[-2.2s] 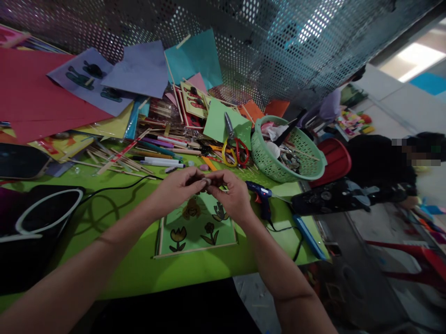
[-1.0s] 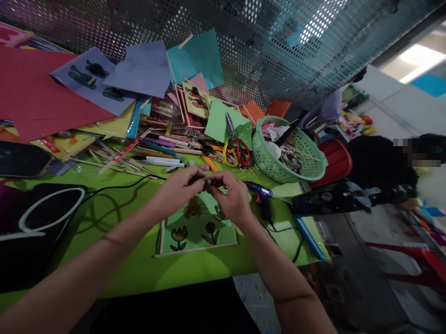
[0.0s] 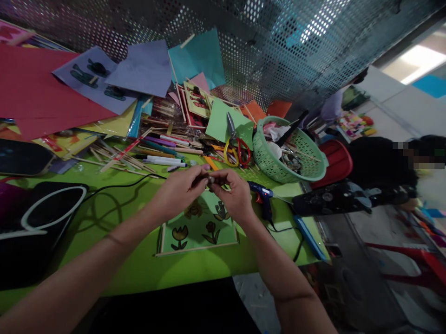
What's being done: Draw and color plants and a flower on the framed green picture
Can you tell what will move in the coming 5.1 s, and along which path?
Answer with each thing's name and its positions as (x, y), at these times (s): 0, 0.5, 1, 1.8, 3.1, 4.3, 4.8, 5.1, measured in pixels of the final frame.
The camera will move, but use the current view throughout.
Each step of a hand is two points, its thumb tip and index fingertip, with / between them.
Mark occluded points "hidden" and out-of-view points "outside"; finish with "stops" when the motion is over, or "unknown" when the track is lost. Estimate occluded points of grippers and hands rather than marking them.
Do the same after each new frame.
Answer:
left hand: (206, 180)/(202, 185) (212, 178)/(210, 181) (208, 179)/(209, 179) (206, 180)/(205, 182) (213, 177)/(215, 175) (208, 180)/(209, 178) stops

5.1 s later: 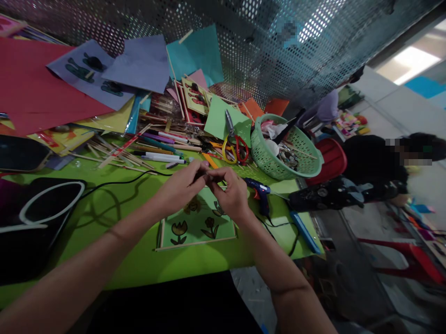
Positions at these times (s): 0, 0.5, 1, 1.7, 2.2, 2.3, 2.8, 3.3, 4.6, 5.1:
left hand: (208, 176)/(206, 177) (203, 177)/(206, 176) (209, 175)/(204, 177) (208, 175)/(207, 177) (205, 176)/(206, 176) (205, 176)/(206, 176) (207, 175)/(207, 177) (203, 175)/(206, 177) (203, 177)/(210, 174) (210, 175)/(211, 169)
right hand: (209, 181)/(206, 176) (209, 181)/(206, 176) (205, 180)/(209, 172) (208, 180)/(209, 173) (209, 181)/(208, 173) (209, 180)/(208, 173) (210, 182)/(206, 176) (209, 181)/(206, 175) (206, 180)/(208, 188) (217, 170)/(218, 186)

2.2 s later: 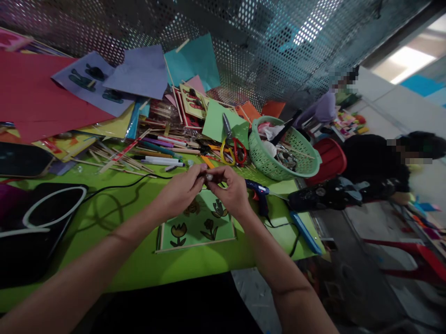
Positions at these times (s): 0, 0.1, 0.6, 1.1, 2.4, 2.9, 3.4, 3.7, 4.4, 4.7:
right hand: (208, 182)/(206, 175) (207, 182)/(207, 175) (209, 184)/(204, 178) (207, 183)/(204, 177) (204, 181)/(207, 190) (214, 172)/(216, 188) (213, 176)/(213, 190) (210, 180)/(213, 192) (214, 174)/(218, 192) (213, 173)/(218, 191)

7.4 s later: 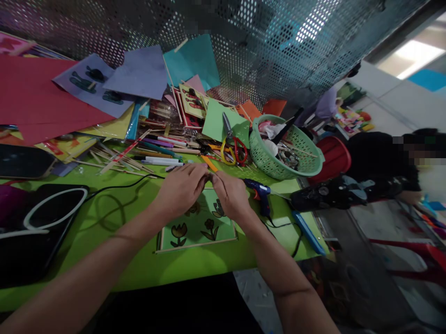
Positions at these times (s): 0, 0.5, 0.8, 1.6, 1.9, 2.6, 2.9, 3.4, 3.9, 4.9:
left hand: (202, 178)/(205, 179) (206, 176)/(206, 180) (208, 174)/(203, 179) (202, 177)/(203, 180) (204, 176)/(201, 181) (210, 171)/(207, 173) (208, 168)/(205, 171) (203, 172)/(202, 173) (202, 172)/(202, 173) (196, 166)/(199, 168)
right hand: (211, 176)/(216, 188) (213, 173)/(220, 190) (213, 173)/(221, 188) (211, 175)/(218, 192) (211, 175)/(220, 192) (214, 171)/(218, 187) (211, 174)/(213, 183) (205, 179)/(206, 173) (207, 178)/(207, 173) (218, 169)/(217, 163)

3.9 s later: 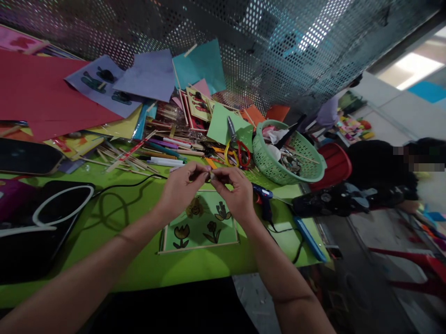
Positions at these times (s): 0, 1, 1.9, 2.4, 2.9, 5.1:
small pale grey pebble: (211, 174) (220, 171) (221, 176) (222, 173) (221, 173) (220, 182)
left hand: (207, 174)/(207, 175) (204, 168)/(206, 169) (58, 309)/(70, 301) unknown
right hand: (212, 180)/(212, 175) (224, 172)/(222, 165) (227, 176)/(221, 166) (227, 174)/(222, 165) (228, 173)/(222, 165) (224, 180)/(220, 177)

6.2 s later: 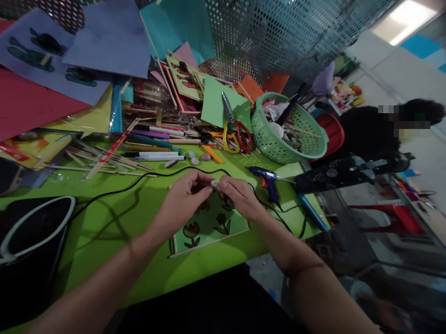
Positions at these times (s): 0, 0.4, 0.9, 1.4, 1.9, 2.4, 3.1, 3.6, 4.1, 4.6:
small pale grey pebble: (215, 185) (218, 186) (217, 187) (215, 186) (212, 185) (226, 183) (241, 208) (217, 223) (199, 228) (198, 231)
left hand: (216, 188)/(213, 182) (218, 188)/(214, 186) (216, 189)/(215, 187) (222, 185)/(214, 181) (218, 188)/(213, 174) (207, 186)/(206, 168) (189, 176)/(185, 171) (188, 178)/(186, 174) (191, 182)/(189, 176) (188, 184)/(188, 184)
right hand: (218, 181)/(224, 198) (222, 178)/(228, 199) (220, 182)/(228, 200) (213, 191)/(220, 189) (216, 191)/(214, 187) (224, 191)/(223, 177) (240, 214)/(237, 200) (219, 231)/(211, 219) (189, 238)/(202, 224) (200, 237)/(202, 225)

